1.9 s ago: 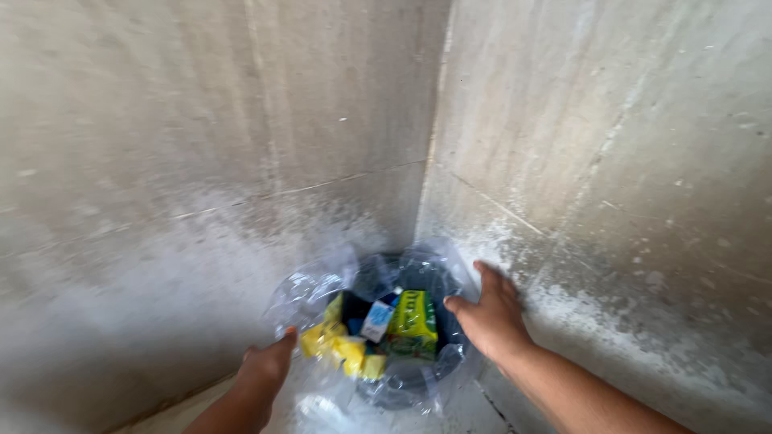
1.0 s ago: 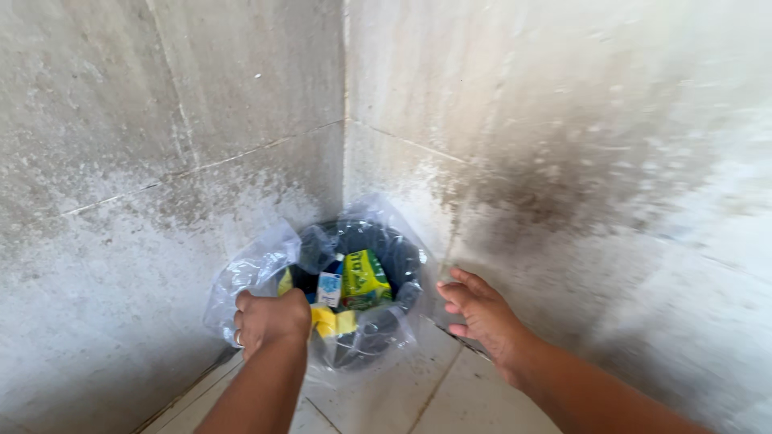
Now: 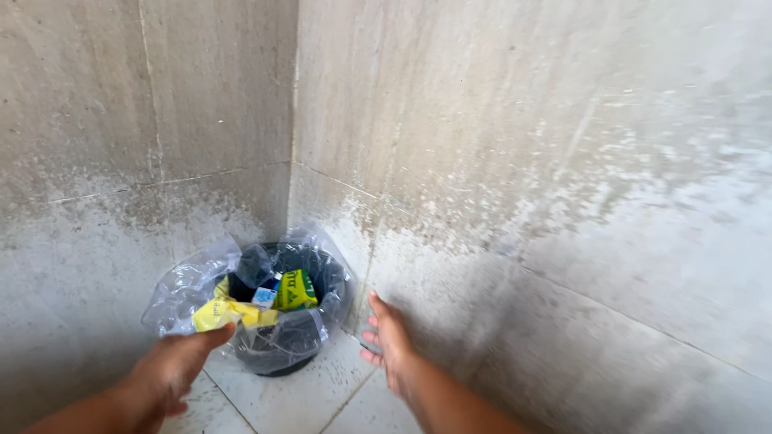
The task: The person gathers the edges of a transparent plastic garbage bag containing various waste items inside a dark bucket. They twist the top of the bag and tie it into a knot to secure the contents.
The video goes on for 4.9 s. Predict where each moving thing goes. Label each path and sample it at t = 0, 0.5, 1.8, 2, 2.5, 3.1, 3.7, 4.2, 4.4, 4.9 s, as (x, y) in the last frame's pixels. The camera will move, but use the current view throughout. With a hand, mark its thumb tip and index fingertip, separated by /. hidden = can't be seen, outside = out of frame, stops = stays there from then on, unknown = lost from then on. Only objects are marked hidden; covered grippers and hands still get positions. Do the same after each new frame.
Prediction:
transparent plastic garbage bag with waste: (259, 295) (259, 295) (259, 295) (259, 295) (259, 295) (259, 295) (259, 295) (381, 382) (373, 389) (351, 397)
dark bucket: (280, 313) (280, 313) (280, 313) (280, 313) (280, 313) (280, 313) (280, 313) (416, 409) (397, 405) (375, 383)
left hand: (233, 327)/(193, 340) (211, 334)/(189, 366) (267, 342)/(210, 394) (254, 315)/(251, 337) (309, 298)/(298, 331) (341, 333)/(336, 336) (336, 370)/(327, 365) (282, 369)/(229, 405) (276, 371)/(270, 392) (285, 414)/(279, 433)
right hand: (370, 297)/(375, 308) (384, 294)/(384, 309) (433, 346)/(445, 348) (447, 302)/(457, 306) (498, 299)/(509, 307) (425, 317)/(437, 316) (428, 326)/(427, 330) (412, 390)/(411, 392) (428, 370)/(428, 368) (442, 375)/(445, 377)

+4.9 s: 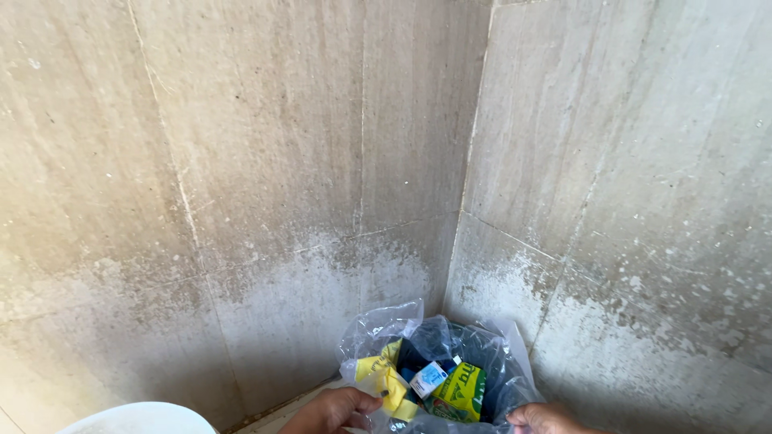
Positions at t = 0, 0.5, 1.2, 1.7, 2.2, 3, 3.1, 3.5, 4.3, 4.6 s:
transparent plastic garbage bag with waste: (437, 377) (428, 370) (427, 352) (431, 344) (429, 343) (440, 344) (440, 340) (447, 343) (447, 335) (450, 337)
left hand: (378, 398)/(369, 415) (358, 363)/(363, 363) (419, 388)/(361, 330) (395, 372)/(342, 344) (461, 372)/(464, 339) (467, 396)/(473, 393) (473, 396)/(476, 396) (461, 400)/(477, 393) (503, 372)/(487, 364) (494, 364)/(495, 365)
right hand: (506, 412)/(508, 415) (508, 385)/(507, 391) (495, 402)/(511, 391) (493, 390)/(505, 366) (484, 405)/(486, 372) (532, 370)/(532, 356) (523, 372)/(537, 353) (528, 357)/(532, 353) (505, 352)/(516, 328) (502, 348)/(506, 331)

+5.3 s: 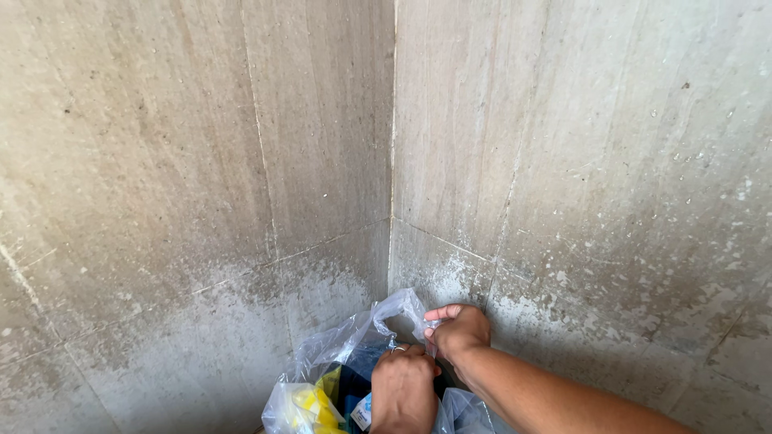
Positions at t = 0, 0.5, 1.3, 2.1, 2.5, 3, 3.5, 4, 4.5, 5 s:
left hand: (432, 371)/(429, 373) (446, 388)/(439, 389) (467, 380)/(448, 350) (440, 343)/(441, 338) (444, 349)/(444, 349) (436, 350)/(432, 348) (432, 351)/(433, 354) (432, 354)/(433, 362) (417, 360)/(416, 364) (437, 360)/(418, 358)
right hand: (431, 332)/(427, 319) (466, 292)/(462, 285) (458, 341)/(453, 341) (453, 339)/(454, 343) (459, 336)/(462, 337) (449, 360)/(434, 332) (449, 353)/(445, 348) (439, 352)/(439, 349) (463, 327)/(444, 328) (444, 378)/(445, 360)

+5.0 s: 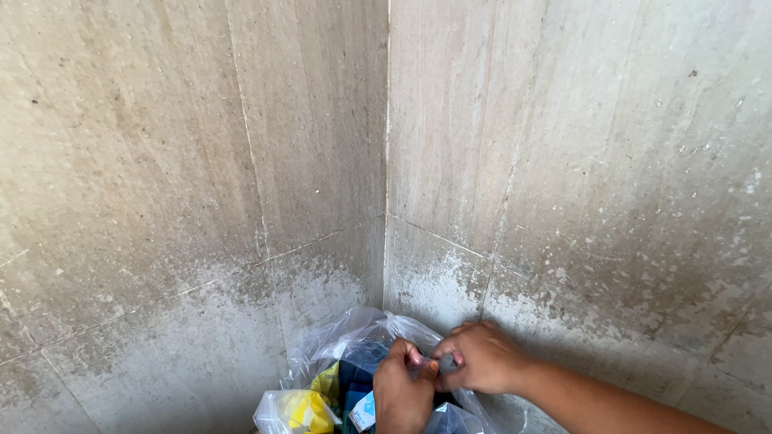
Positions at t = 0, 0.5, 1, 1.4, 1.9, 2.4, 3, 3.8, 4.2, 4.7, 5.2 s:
transparent plastic garbage bag with waste: (364, 380) (373, 383) (373, 393) (359, 408) (364, 392) (363, 398) (364, 395) (357, 392) (349, 372) (352, 375) (370, 365)
left hand: (433, 366)/(415, 364) (416, 382)/(419, 376) (292, 366)/(273, 362) (313, 399)/(279, 421) (347, 398)/(336, 402) (336, 409)/(343, 391) (339, 384)/(346, 375) outside/(316, 433) (381, 419)/(308, 360) (390, 412)/(328, 356) (395, 413)/(342, 359)
right hand: (442, 384)/(442, 366) (454, 336)/(471, 344) (484, 339)/(445, 334) outside/(411, 411) (419, 399)/(420, 392) (414, 416)/(408, 362) (410, 381)/(402, 367) (417, 384)/(410, 358) (416, 409)/(398, 383) (397, 419)/(381, 365) (413, 431)/(412, 342)

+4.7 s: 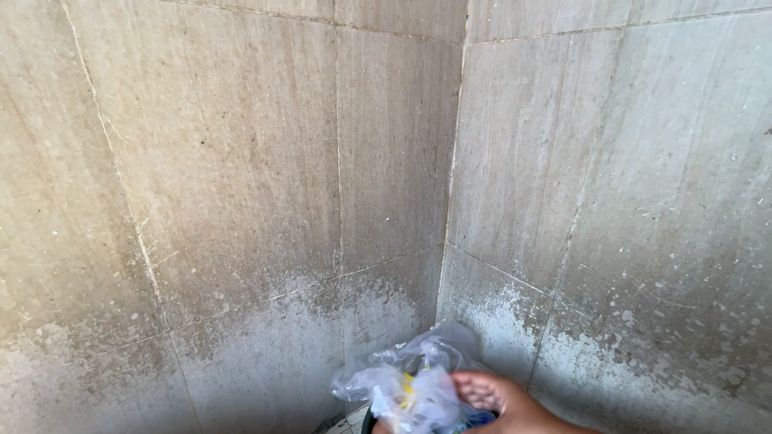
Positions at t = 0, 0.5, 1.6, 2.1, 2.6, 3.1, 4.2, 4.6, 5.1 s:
transparent plastic garbage bag with waste: (417, 386) (433, 380) (427, 388) (436, 389) (431, 385) (431, 385) (447, 375) (449, 392) (462, 388)
left hand: (450, 429)/(393, 367) (454, 431)/(405, 371) (459, 428)/(416, 372) (456, 419)/(416, 372) (465, 422)/(432, 376) (455, 422)/(430, 386) (475, 418)/(410, 351) (456, 409)/(426, 357) (457, 419)/(435, 372)
right hand: (462, 432)/(446, 380) outside/(475, 364) outside/(466, 384) (473, 431)/(468, 387) (464, 411)/(464, 393) (489, 400)/(488, 406) (455, 413)/(447, 378) (464, 418)/(455, 378) (477, 390)/(484, 332)

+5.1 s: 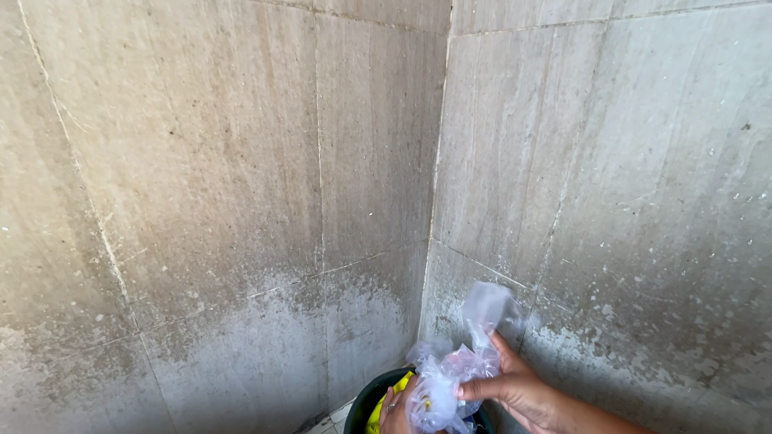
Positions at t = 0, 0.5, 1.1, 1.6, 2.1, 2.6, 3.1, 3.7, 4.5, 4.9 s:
transparent plastic garbage bag with waste: (446, 386) (445, 396) (449, 398) (472, 396) (466, 390) (496, 394) (437, 381) (418, 383) (518, 390) (468, 384)
left hand: (441, 417)/(420, 369) (465, 398)/(418, 346) (447, 405)/(423, 368) (480, 410)/(468, 382) (453, 390)/(453, 375) (480, 339)/(483, 322) (461, 333)/(467, 287) (455, 359)/(456, 332) (557, 367)/(559, 337) (486, 325)/(493, 301)
right hand: (461, 388)/(468, 328) (463, 391)/(445, 355) (506, 378)/(511, 383) (503, 354)/(505, 356) (531, 310)/(523, 320) (606, 376)/(597, 286) (493, 377)/(494, 238) (559, 334)/(540, 333) (506, 320)/(493, 320) (508, 308)/(498, 290)

